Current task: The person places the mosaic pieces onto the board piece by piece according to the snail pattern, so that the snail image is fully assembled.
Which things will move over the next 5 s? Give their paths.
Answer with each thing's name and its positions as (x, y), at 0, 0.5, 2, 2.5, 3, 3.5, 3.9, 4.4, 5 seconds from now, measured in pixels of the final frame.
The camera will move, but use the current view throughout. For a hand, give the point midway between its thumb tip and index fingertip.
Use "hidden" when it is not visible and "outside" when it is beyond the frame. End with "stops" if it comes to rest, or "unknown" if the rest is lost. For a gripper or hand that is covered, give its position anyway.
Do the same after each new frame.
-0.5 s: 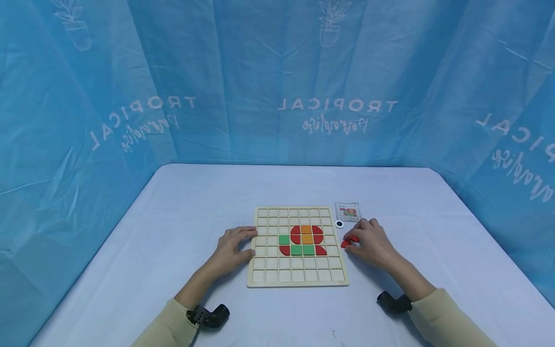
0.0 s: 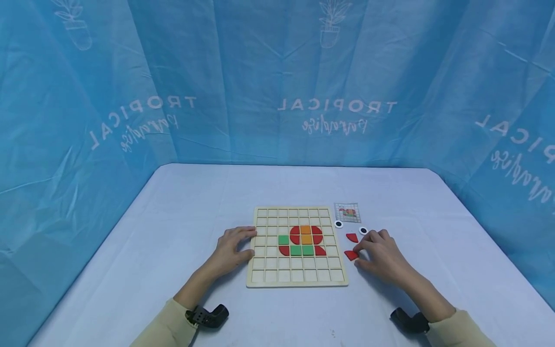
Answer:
red quarter-circle mosaic piece: (351, 255) (350, 254) (282, 227) stops
right hand: (347, 257) (340, 255) (273, 228) (274, 230) (312, 225) (346, 239) (341, 239) (337, 239) (343, 248)

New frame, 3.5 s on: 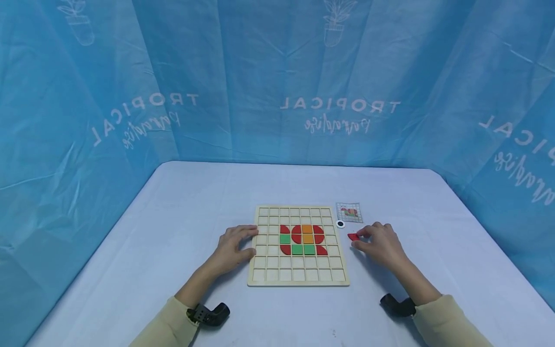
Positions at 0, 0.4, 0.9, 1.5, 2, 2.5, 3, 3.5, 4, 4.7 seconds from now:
red quarter-circle mosaic piece: (353, 236) (348, 237) (348, 238) (349, 246) (348, 247) (332, 236) (282, 222) (274, 228) stops
right hand: (348, 239) (343, 239) (339, 239) (345, 247) (343, 245) (327, 236) (279, 222) (270, 228) (270, 229) (303, 217)

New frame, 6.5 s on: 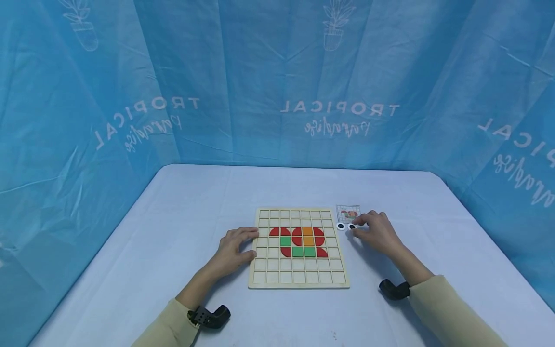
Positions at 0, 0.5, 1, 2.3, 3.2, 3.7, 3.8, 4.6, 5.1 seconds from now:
round black-and-white eye piece: (352, 227) (299, 220) (284, 219) (285, 222) (285, 222) (285, 222) (285, 222) hidden hidden
round black-and-white eye piece: (341, 227) (341, 227) (341, 227) hidden (341, 226) (340, 224) (339, 223) (274, 219) (274, 221)
right hand: (345, 227) (292, 222) (278, 221) (312, 214) (334, 227) (334, 225) (332, 223) (268, 220) (268, 221)

